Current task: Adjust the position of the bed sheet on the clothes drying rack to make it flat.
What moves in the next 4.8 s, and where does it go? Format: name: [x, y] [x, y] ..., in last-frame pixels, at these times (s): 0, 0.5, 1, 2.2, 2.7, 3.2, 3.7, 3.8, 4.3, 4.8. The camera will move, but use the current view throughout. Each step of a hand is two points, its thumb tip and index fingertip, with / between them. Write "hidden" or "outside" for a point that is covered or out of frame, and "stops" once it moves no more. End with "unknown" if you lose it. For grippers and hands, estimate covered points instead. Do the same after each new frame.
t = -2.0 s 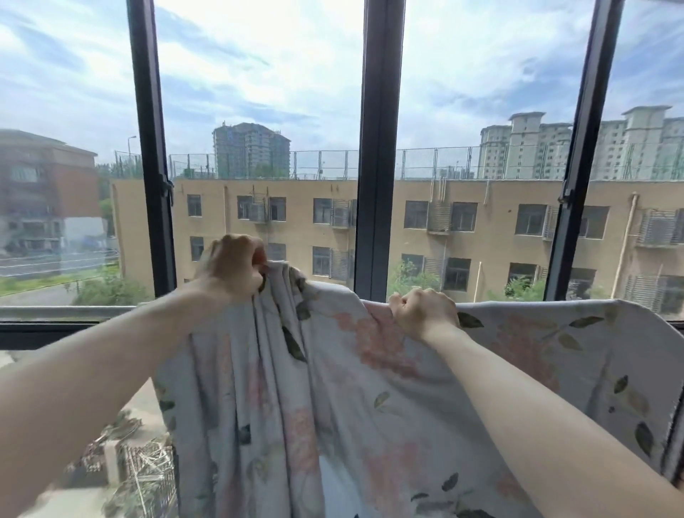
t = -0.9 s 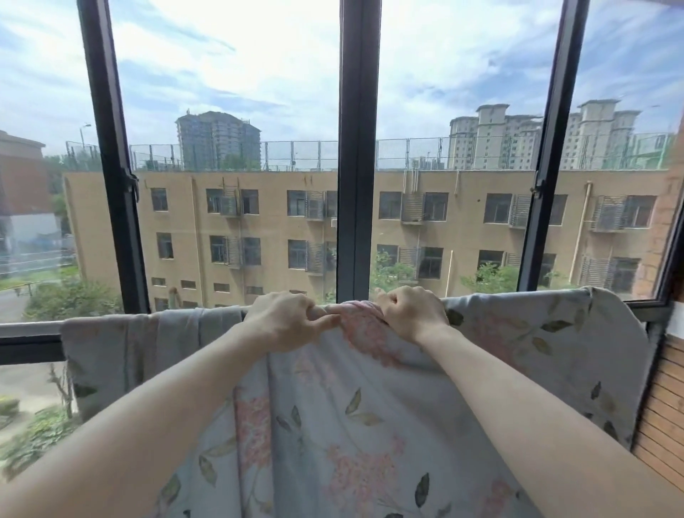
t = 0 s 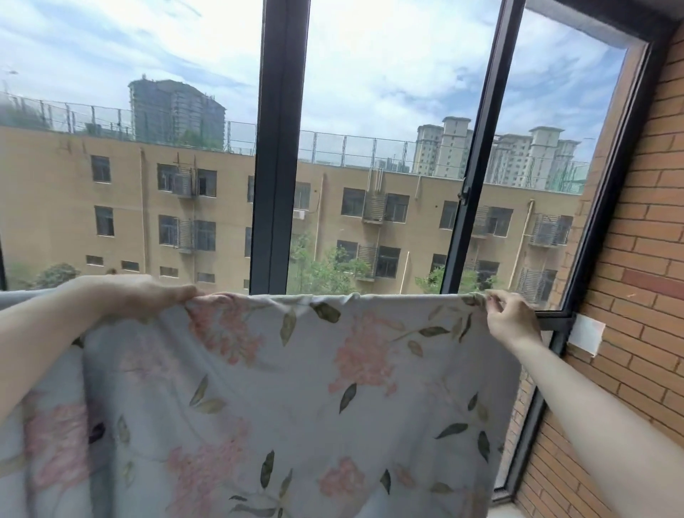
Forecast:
gray floral bed sheet: [267, 406] [323, 403] [356, 390] [327, 399] [309, 409] [303, 398] [252, 399] [231, 403] [163, 434] [169, 423]
right hand: [486, 296]/[484, 296] [470, 290]/[468, 297] [475, 243]/[473, 250] [394, 292]/[397, 303] [398, 293]/[401, 304] [329, 296]/[320, 307] [327, 295]/[326, 320] [315, 293]/[311, 312] [135, 299]/[149, 316] [141, 293]/[156, 317]

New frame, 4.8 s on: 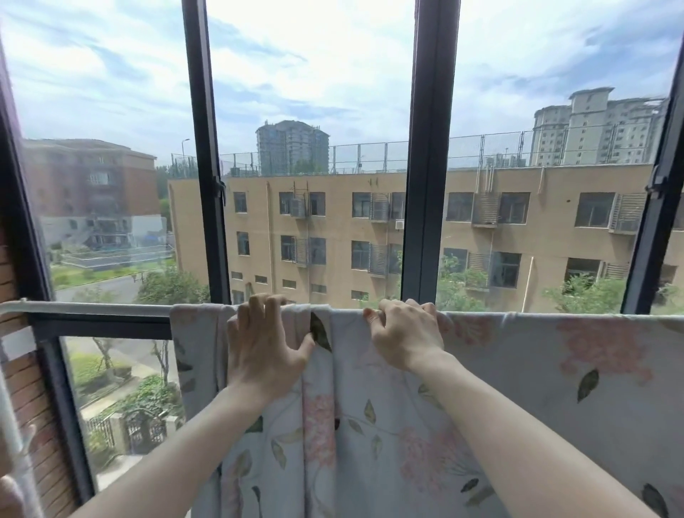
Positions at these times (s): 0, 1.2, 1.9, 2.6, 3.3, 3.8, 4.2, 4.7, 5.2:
gray floral bed sheet: [411, 417] [382, 409] [356, 392] [345, 402] [456, 408] [501, 403] [529, 409] [559, 411] [563, 397]
left hand: [311, 337]/[285, 310] [275, 291]/[268, 294] [299, 301]/[278, 324] [293, 301]/[281, 319] [468, 314]/[431, 329] [595, 327]/[564, 324] [605, 319]/[559, 331] [613, 318]/[556, 336] [607, 301]/[575, 330]
right hand: [372, 306]/[381, 326] [381, 297]/[395, 317] [379, 247]/[379, 262] [407, 310]/[407, 312] [624, 325]/[622, 306] [642, 319]/[633, 312] outside outside outside

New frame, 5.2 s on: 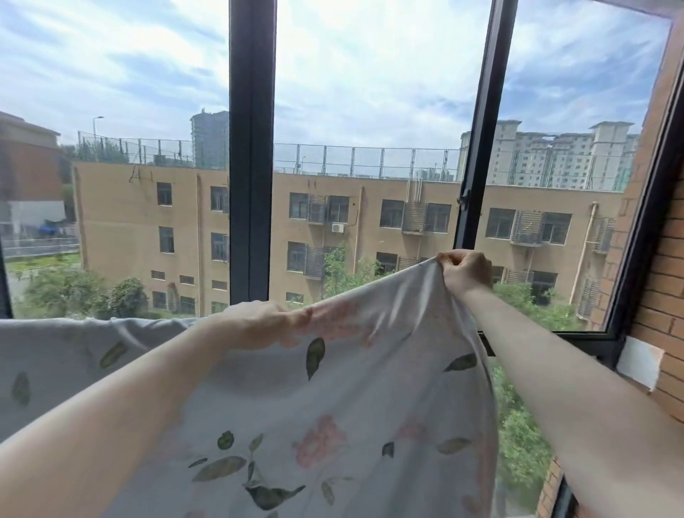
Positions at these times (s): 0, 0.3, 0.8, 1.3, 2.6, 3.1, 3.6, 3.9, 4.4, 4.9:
gray floral bed sheet: [273, 411] [267, 418] [259, 443] [225, 441] [23, 466] outside outside outside outside outside
left hand: [311, 306]/[297, 337] [274, 330]/[266, 339] [289, 312]/[279, 334] [239, 307]/[203, 344] outside outside outside outside outside outside
right hand: [439, 257]/[438, 262] [416, 340]/[418, 342] [376, 306]/[397, 342] [376, 309]/[381, 338] outside [2, 309]/[19, 342] outside outside outside outside

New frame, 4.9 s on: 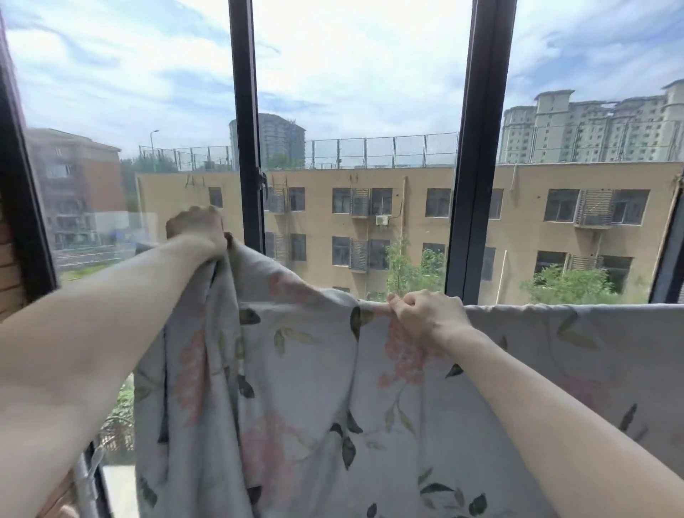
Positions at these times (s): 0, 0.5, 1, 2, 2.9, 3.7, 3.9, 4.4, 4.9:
gray floral bed sheet: [406, 406] [393, 429] [402, 412] [399, 419] [410, 423] [584, 422] [595, 423] [605, 429] [660, 417]
left hand: [222, 236]/[218, 234] [352, 314]/[354, 311] [243, 230]/[248, 232] [328, 314]/[319, 309] [392, 310]/[382, 316] [626, 315]/[597, 318] [632, 311]/[595, 320] [628, 309]/[580, 329] [648, 305]/[582, 333]
right hand: [390, 290]/[409, 322] [414, 301]/[413, 320] [411, 294]/[417, 317] [390, 296]/[414, 326] [412, 295]/[420, 318] [648, 312]/[624, 303] outside outside outside

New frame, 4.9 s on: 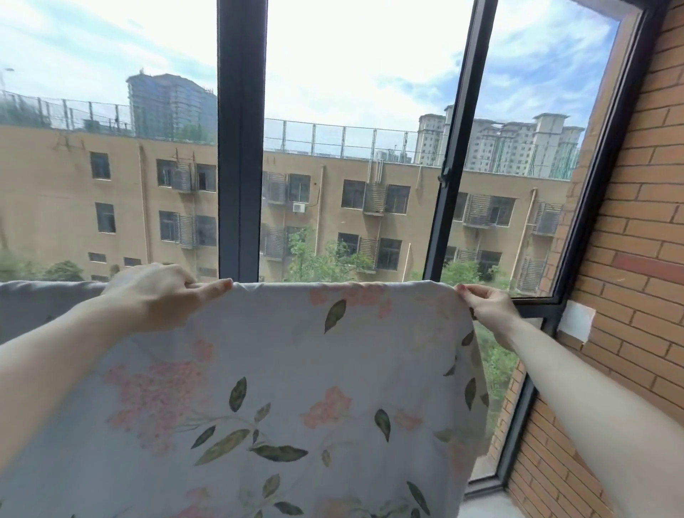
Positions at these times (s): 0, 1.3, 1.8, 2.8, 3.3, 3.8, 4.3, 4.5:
gray floral bed sheet: [246, 401] [250, 396] [232, 402] [88, 422] outside outside outside outside
left hand: [231, 279]/[185, 312] [217, 274]/[192, 290] [226, 260]/[206, 287] outside outside outside outside outside
right hand: [455, 285]/[454, 289] [312, 272]/[337, 296] [319, 271]/[330, 297] [192, 278]/[198, 311] outside [3, 274]/[20, 308] outside outside

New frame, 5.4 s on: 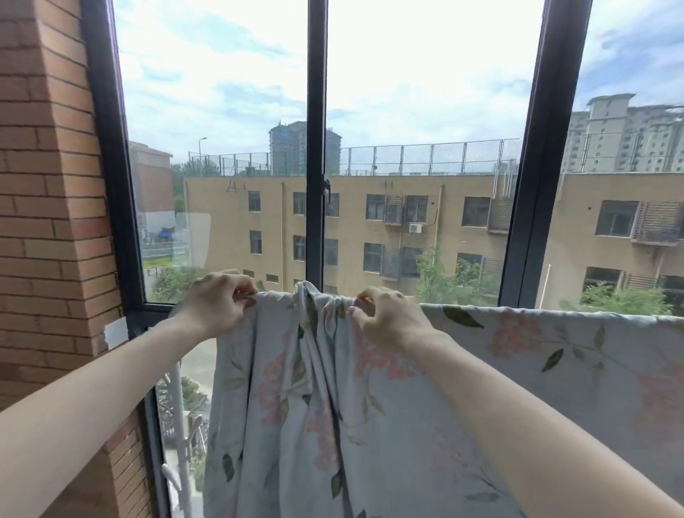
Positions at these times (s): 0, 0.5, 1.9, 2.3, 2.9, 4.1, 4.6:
gray floral bed sheet: [422, 417] [401, 411] [382, 410] [383, 393] [372, 414] [376, 426] [394, 452]
left hand: [251, 299]/[258, 299] [216, 303]/[218, 296] [218, 293]/[222, 297] [183, 233]/[192, 231] [271, 300]/[266, 307] [253, 306]/[237, 322] [259, 290]/[250, 298]
right hand: [352, 306]/[359, 303] [341, 308]/[357, 315] [345, 300]/[360, 322] [355, 293]/[359, 314] [359, 289]/[365, 312] [335, 303]/[346, 313] [333, 298]/[363, 337]

